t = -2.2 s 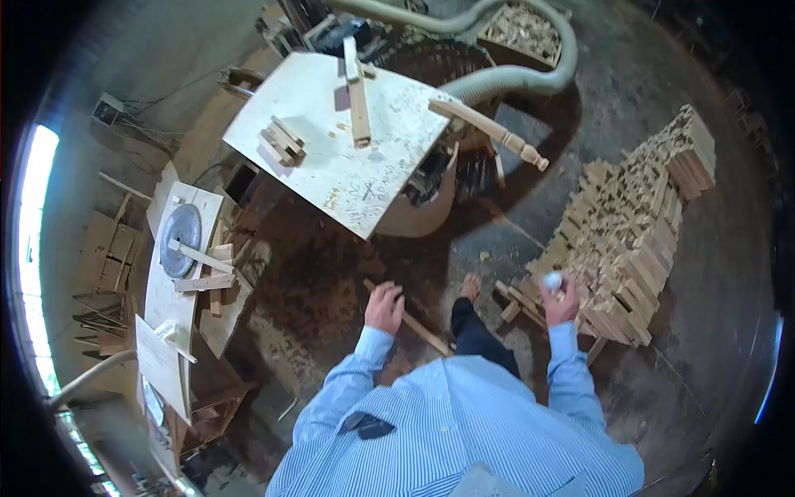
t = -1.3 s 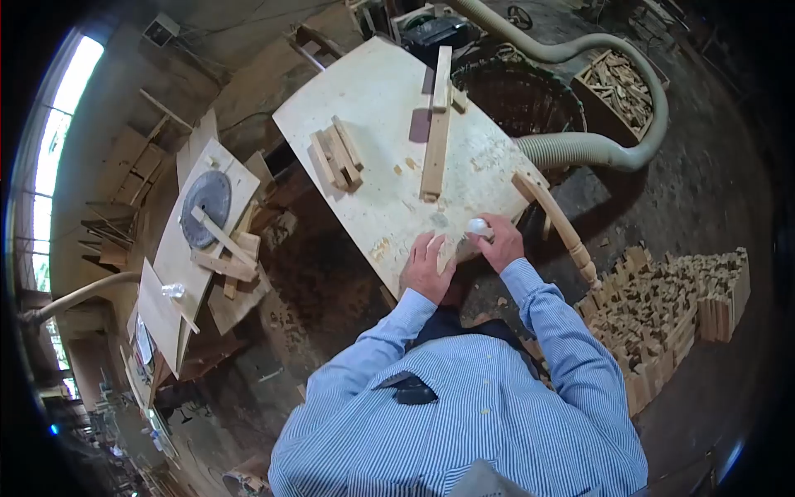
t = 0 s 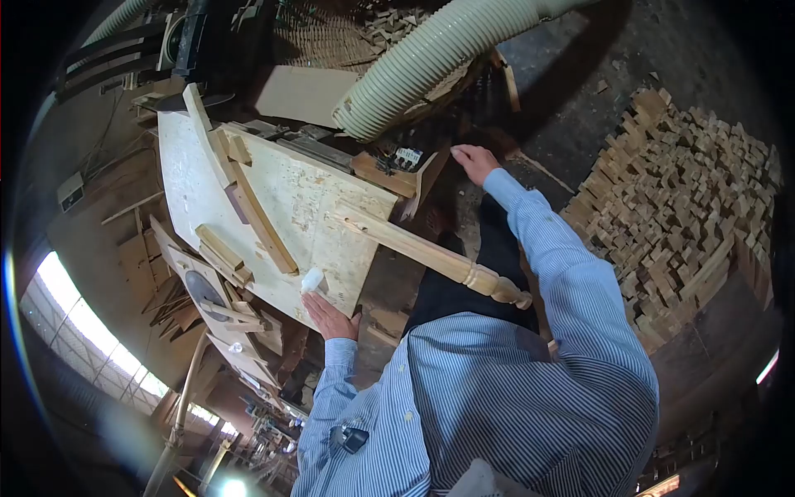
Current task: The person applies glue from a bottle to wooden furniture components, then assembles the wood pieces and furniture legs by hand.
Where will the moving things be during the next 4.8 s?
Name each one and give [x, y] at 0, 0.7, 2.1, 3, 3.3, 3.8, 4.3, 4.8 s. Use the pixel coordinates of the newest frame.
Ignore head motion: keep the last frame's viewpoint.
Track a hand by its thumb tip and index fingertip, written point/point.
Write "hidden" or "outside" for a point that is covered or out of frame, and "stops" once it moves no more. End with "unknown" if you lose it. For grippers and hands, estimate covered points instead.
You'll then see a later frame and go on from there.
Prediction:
long plain wooden stick: [230, 313] [230, 313] [230, 313] [230, 313] [230, 313] [224, 315] [221, 302] [193, 315]
sliding plywood saw table with turned handle: [267, 217] [267, 217] [267, 217] [267, 211] [266, 214] [262, 198] [255, 200] [258, 208]
left hand: [359, 312]/[309, 291] [359, 312]/[312, 292] [359, 313]/[315, 293] [232, 285]/[229, 283] [241, 290]/[239, 288] [246, 319]/[244, 326] [240, 303]/[240, 307] [212, 326]/[218, 328]
right hand: [453, 151]/[452, 148] [414, 151]/[419, 150] [432, 139]/[436, 133] [387, 254]/[403, 222] [381, 256]/[398, 228] [399, 227]/[414, 201] [383, 237]/[402, 217] [370, 239]/[401, 229]

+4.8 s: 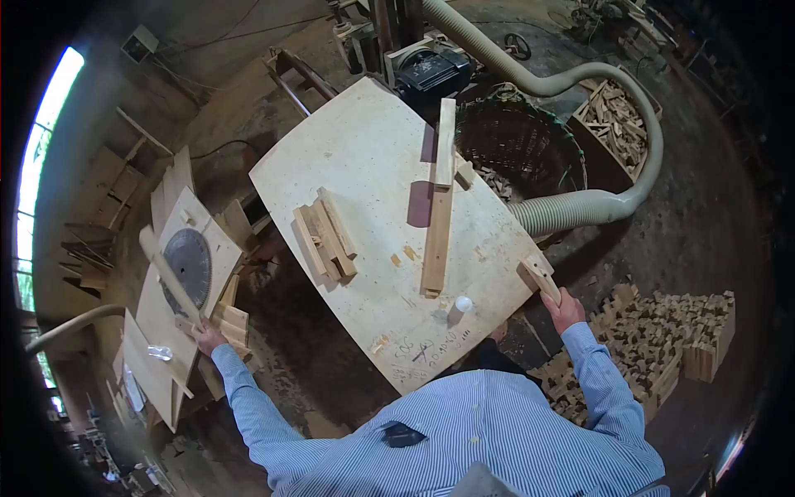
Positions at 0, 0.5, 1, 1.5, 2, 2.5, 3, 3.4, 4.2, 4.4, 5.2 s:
long plain wooden stick: [173, 280] [349, 184] [373, 163] [370, 151] [330, 137] [329, 139] [317, 151] [325, 142] [335, 134] stops
left hand: [199, 312]/[198, 321] [347, 225]/[326, 221] [373, 193]/[355, 182] [367, 190]/[353, 175] [315, 187]/[304, 167] [304, 172]/[300, 157] [347, 131]/[338, 119] [352, 123]/[350, 112] [361, 117]/[358, 107] stops

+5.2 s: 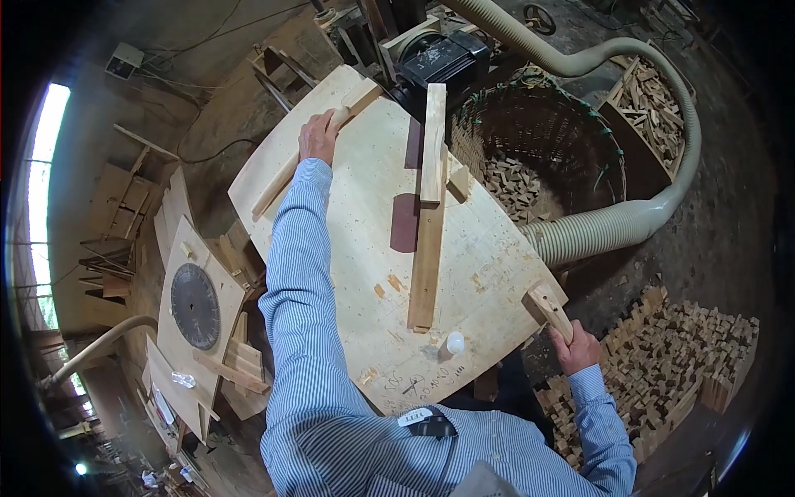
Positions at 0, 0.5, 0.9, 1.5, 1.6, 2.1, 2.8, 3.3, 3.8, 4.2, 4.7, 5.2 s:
small white glue bottle: [453, 343] [453, 343] [453, 343] [453, 343] [453, 343] [453, 343] [453, 343] [453, 343] [452, 339] [486, 376] [560, 371] [601, 375]
long plain wooden stick: [309, 144] [309, 144] [310, 143] [309, 142] [310, 142] [309, 142] [313, 176] [326, 183] stops
sliding plywood saw table with turned handle: [384, 242] [384, 241] [384, 241] [385, 241] [385, 242] [385, 242] [401, 265] [390, 272] [414, 276] [429, 270] [422, 279] [444, 275]
left hand: [338, 122]/[334, 110] [337, 122]/[333, 111] [337, 122]/[332, 110] [337, 122]/[332, 110] [337, 122]/[333, 110] [336, 121]/[332, 110] [338, 163]/[329, 139] [414, 370]/[402, 337] [465, 343]/[455, 329] [503, 375]/[485, 369] [572, 373]/[561, 365] [611, 374]/[601, 371]
right hand: [556, 330]/[569, 332] [555, 330]/[568, 333] [555, 330]/[568, 333] [555, 331]/[568, 333] [555, 330]/[569, 333] [555, 331]/[569, 334] [555, 331]/[571, 333] [552, 327]/[565, 324] [553, 334]/[565, 328] [562, 339]/[557, 324] [560, 340]/[559, 327] [601, 362]/[590, 334]

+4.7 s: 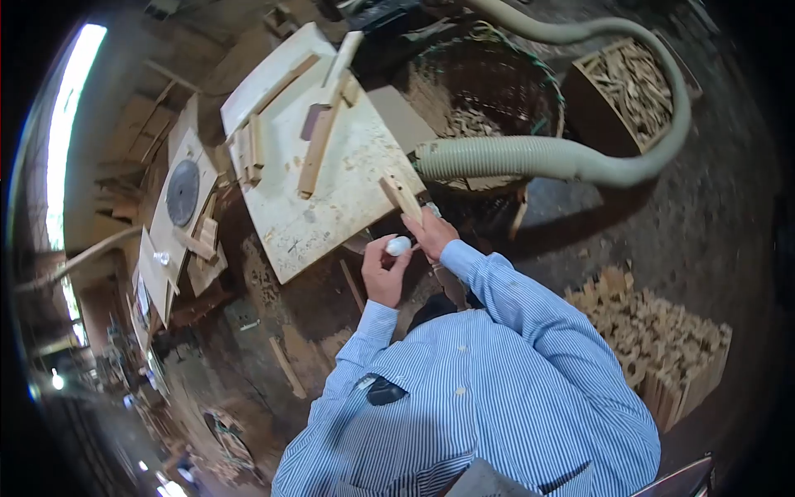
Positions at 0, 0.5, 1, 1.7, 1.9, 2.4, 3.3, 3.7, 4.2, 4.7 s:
small white glue bottle: [397, 246] [445, 265] [524, 214] [558, 130] [563, 124] [593, 116] [577, 146] [489, 159] [430, 174] [429, 173]
ribbed flexible dust hose: [609, 170] [609, 170] [609, 170] [609, 170] [625, 137] [626, 120] [631, 148] [624, 65] stops
sliding plywood saw table with turned handle: [308, 155] [326, 156] stops
left hand: [408, 250]/[395, 237] [456, 267]/[439, 257] [536, 220]/[516, 198] [450, 155]/[429, 160] [427, 149]/[404, 156] [430, 142]/[423, 152] [473, 246]/[471, 254] [499, 184]/[485, 183] [437, 169]/[431, 170] [435, 171]/[423, 172]
right hand: [405, 218]/[423, 219] [454, 257]/[449, 229] [529, 227]/[520, 197] [555, 140]/[553, 125] [562, 133]/[558, 119] [591, 122]/[589, 113] [575, 152]/[573, 145] [492, 165]/[488, 153] [446, 167]/[431, 155] [420, 134]/[421, 129]

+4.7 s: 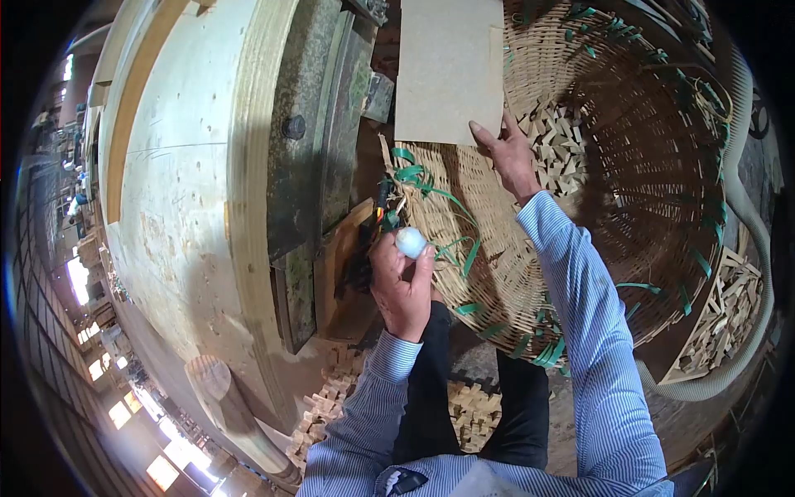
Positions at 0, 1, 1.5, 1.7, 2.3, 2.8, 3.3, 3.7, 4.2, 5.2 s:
small white glue bottle: [411, 242] [390, 167] [392, 159] [388, 159] [389, 156] [391, 156] [391, 156] [391, 155] [392, 153] [394, 143]
left hand: [424, 249]/[401, 231] [401, 173]/[384, 166] [399, 162]/[382, 160] [394, 163]/[378, 162] [397, 158]/[378, 150] [398, 158]/[381, 150] [398, 158]/[384, 152] [400, 154]/[383, 148] [398, 155]/[383, 150] [403, 144]/[386, 136]

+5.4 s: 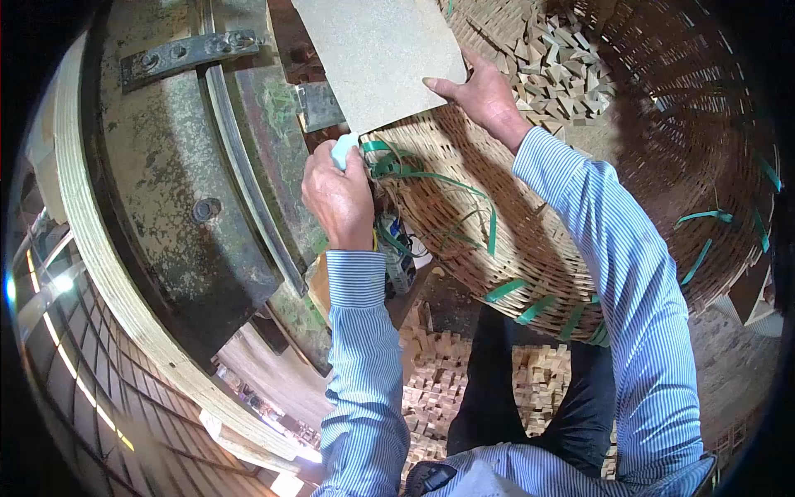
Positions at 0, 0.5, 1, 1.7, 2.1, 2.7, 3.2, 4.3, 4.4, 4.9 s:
small white glue bottle: [343, 150] [344, 147] [340, 146] [353, 152] [353, 153] [354, 154] [353, 153] [351, 157] [350, 156] [322, 173]
left hand: [352, 151]/[336, 146] [351, 146]/[335, 143] [348, 142]/[333, 138] [363, 152]/[347, 149] [362, 151]/[346, 150] [364, 151]/[345, 148] [361, 153]/[345, 151] [359, 158]/[345, 158] [360, 157]/[344, 157] [304, 179]/[320, 164]

